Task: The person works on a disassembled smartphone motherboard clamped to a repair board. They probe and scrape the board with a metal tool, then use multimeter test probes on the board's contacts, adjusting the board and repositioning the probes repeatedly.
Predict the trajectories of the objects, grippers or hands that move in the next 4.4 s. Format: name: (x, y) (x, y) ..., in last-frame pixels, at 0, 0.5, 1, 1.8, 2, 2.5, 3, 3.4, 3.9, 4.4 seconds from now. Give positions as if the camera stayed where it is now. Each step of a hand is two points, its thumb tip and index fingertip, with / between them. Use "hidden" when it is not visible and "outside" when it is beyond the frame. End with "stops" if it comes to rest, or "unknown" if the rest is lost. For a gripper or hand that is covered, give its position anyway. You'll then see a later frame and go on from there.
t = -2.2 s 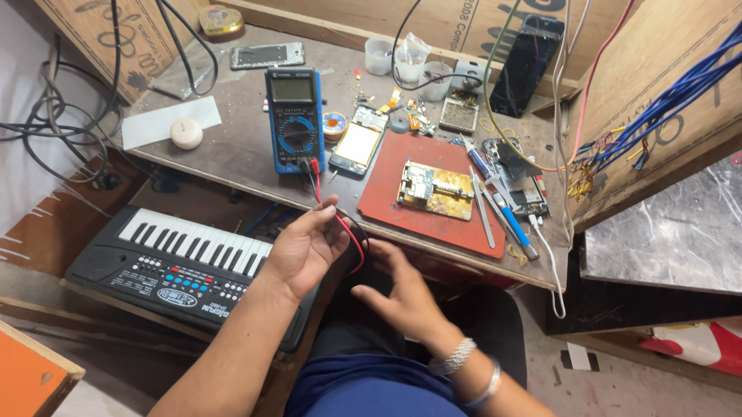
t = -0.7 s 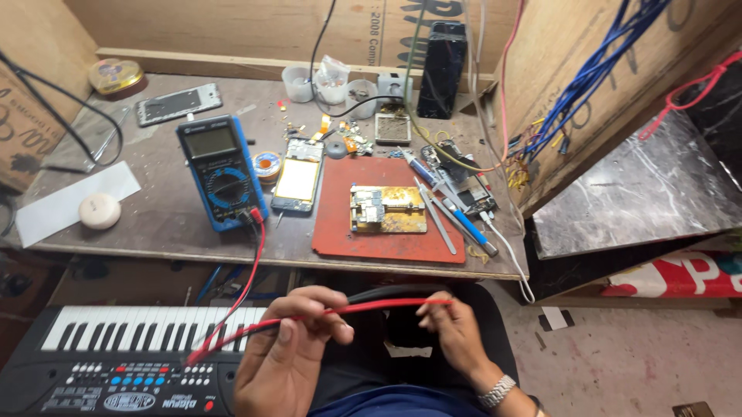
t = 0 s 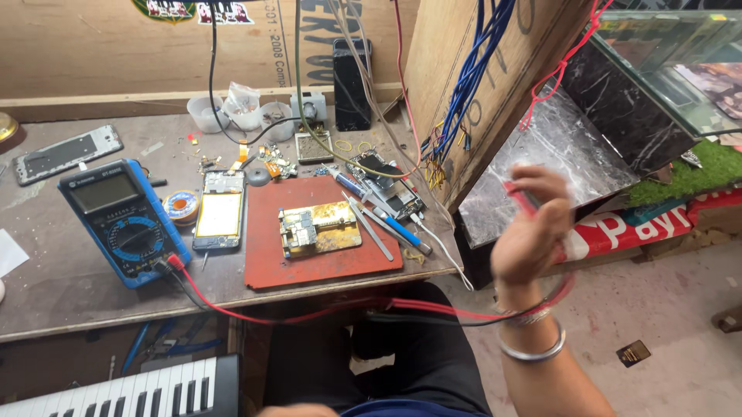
blue digital multimeter: (125, 224) (130, 219) (132, 220) (132, 217) (131, 218) (131, 219) (134, 211) stops
red test probe with lead: (524, 204) (355, 268) (355, 256) (358, 261) (360, 262) (358, 254) (361, 242) stops
black test probe with lead: (537, 202) (350, 269) (351, 256) (353, 259) (353, 257) (352, 250) (356, 242) stops
left hand: (342, 394)/(348, 380) (158, 248)/(159, 228) (132, 231)/(149, 223) (161, 252)/(166, 250) (156, 258)/(166, 258) (154, 255)/(168, 255) (161, 236)/(141, 238) (151, 225)/(132, 225) (150, 227)/(135, 222) (149, 226)/(130, 220)
right hand: (559, 202)/(522, 187) (320, 252)/(309, 240) (323, 238)/(312, 234) (325, 242)/(316, 238) (324, 240)/(315, 237) (327, 237)/(316, 234) (332, 228)/(317, 229) stops

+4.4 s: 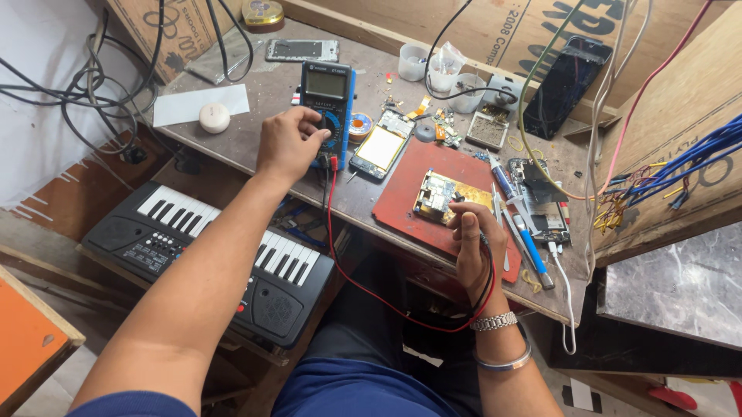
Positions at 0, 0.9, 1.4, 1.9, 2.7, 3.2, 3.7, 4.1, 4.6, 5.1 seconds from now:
red test probe with lead: (485, 240) (481, 237) (481, 237) (482, 240) (471, 226) (449, 234) (413, 178) (409, 183) (415, 187) (416, 188)
black test probe with lead: (480, 235) (477, 231) (477, 233) (478, 234) (478, 222) (459, 241) (475, 212) (471, 217) (471, 223) (470, 224)
left hand: (327, 133)/(317, 122) (316, 128)/(306, 127) (328, 139)/(320, 131) (335, 131)/(324, 119) (427, 177)/(444, 168) (432, 222)/(446, 198) (425, 182)/(426, 172) (423, 188)/(421, 177) (430, 192)/(428, 178) (430, 194)/(429, 179)
right hand: (468, 211)/(451, 207) (465, 209)/(450, 206) (464, 212)/(450, 208) (467, 212)/(453, 208) (455, 215)/(460, 204) (427, 233)/(447, 213) (467, 211)/(472, 196) (463, 209)/(466, 201) (462, 215)/(467, 211) (460, 216)/(465, 211)

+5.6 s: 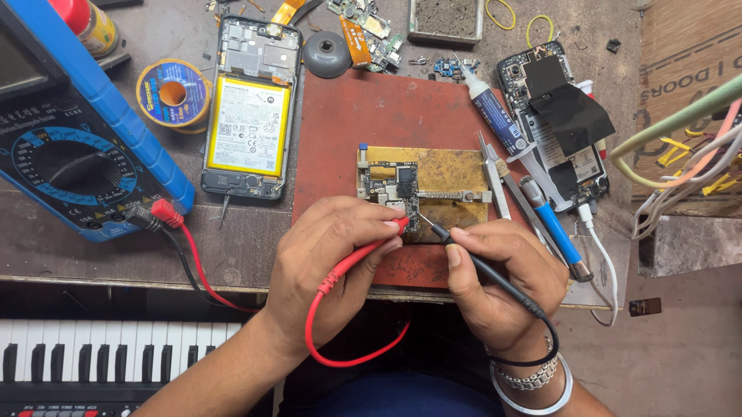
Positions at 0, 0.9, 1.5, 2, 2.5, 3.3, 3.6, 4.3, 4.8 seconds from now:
red test probe with lead: (369, 248) outside outside (499, 380) (497, 307) (485, 239) (481, 231) (472, 247) (474, 246)
black test probe with lead: (480, 264) (507, 310) outside (532, 399) (517, 335) (507, 275) (507, 268) (493, 281) (496, 281)
right hand: (453, 242)/(462, 234) (479, 294)/(483, 281) outside (484, 394)/(489, 381) (481, 322)/(490, 313) (470, 257)/(485, 247) (458, 257)/(484, 240) (442, 277)/(472, 254) (448, 275)/(475, 254)

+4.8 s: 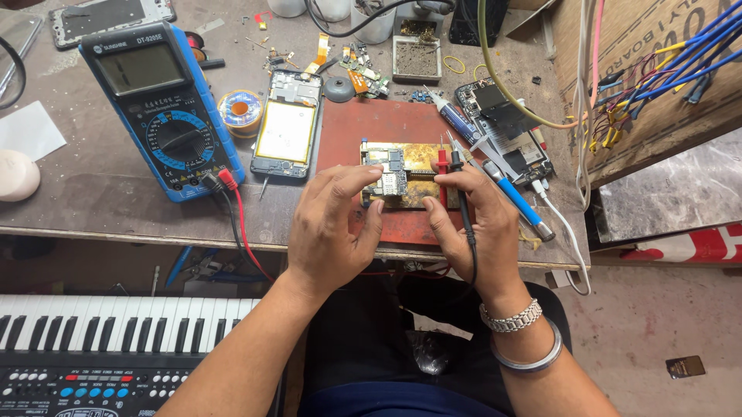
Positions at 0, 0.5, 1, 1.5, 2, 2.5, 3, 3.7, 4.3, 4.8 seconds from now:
red test probe with lead: (443, 174) (443, 172) (443, 172) (443, 171) (442, 174) (441, 170) (441, 168) (443, 178) (453, 183) (452, 186)
black test probe with lead: (463, 199) (463, 198) (464, 200) (463, 200) (462, 201) (461, 199) (462, 197) (462, 211) (471, 221) (471, 223)
left hand: (379, 202)/(375, 170) (378, 203)/(376, 170) (380, 204)/(376, 172) (381, 204)/(377, 174) (380, 203)/(378, 177) (379, 203)/(377, 174) (380, 200)/(376, 173) (379, 209)/(378, 180) (387, 212)/(384, 184) (382, 208)/(380, 165)
right hand: (428, 202)/(444, 178) (431, 201)/(445, 178) (431, 200)/(444, 179) (429, 201)/(444, 178) (429, 202)/(444, 179) (429, 200)/(441, 177) (430, 197)/(442, 177) (432, 204)/(443, 186) (441, 210)/(451, 190) (439, 212)/(451, 191)

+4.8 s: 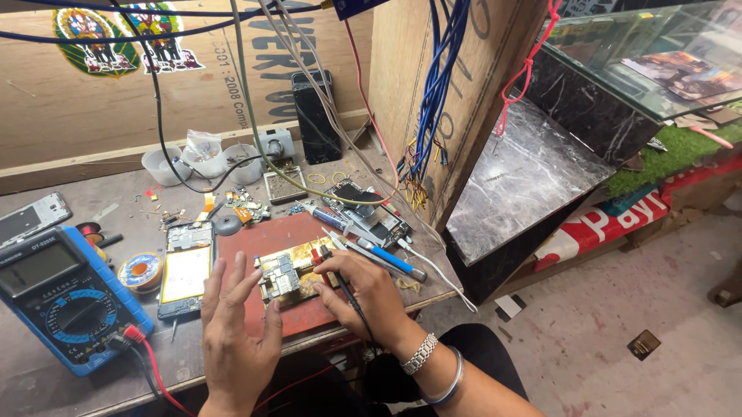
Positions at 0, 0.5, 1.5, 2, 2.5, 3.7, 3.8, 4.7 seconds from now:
left hand: (274, 304)/(258, 271) (283, 302)/(272, 273) (265, 303)/(250, 285) (279, 297)/(254, 268) (295, 301)/(268, 265) (274, 307)/(272, 295) (273, 308)/(268, 295) (272, 308)/(260, 291)

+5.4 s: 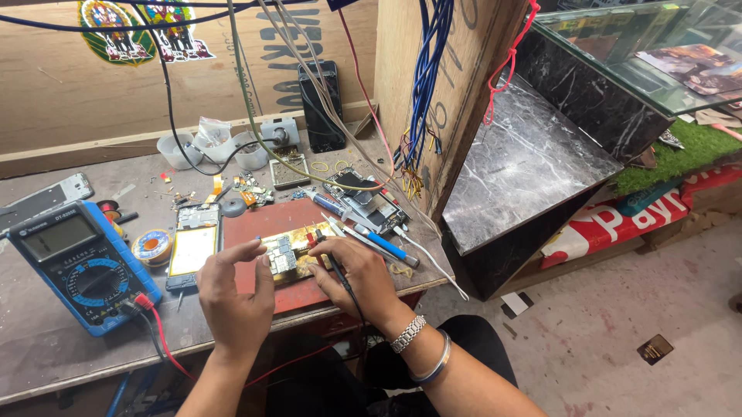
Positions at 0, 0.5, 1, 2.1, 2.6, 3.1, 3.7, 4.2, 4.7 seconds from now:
left hand: (264, 260)/(255, 246) (263, 277)/(262, 262) (266, 274)/(258, 252) (269, 276)/(260, 249) stops

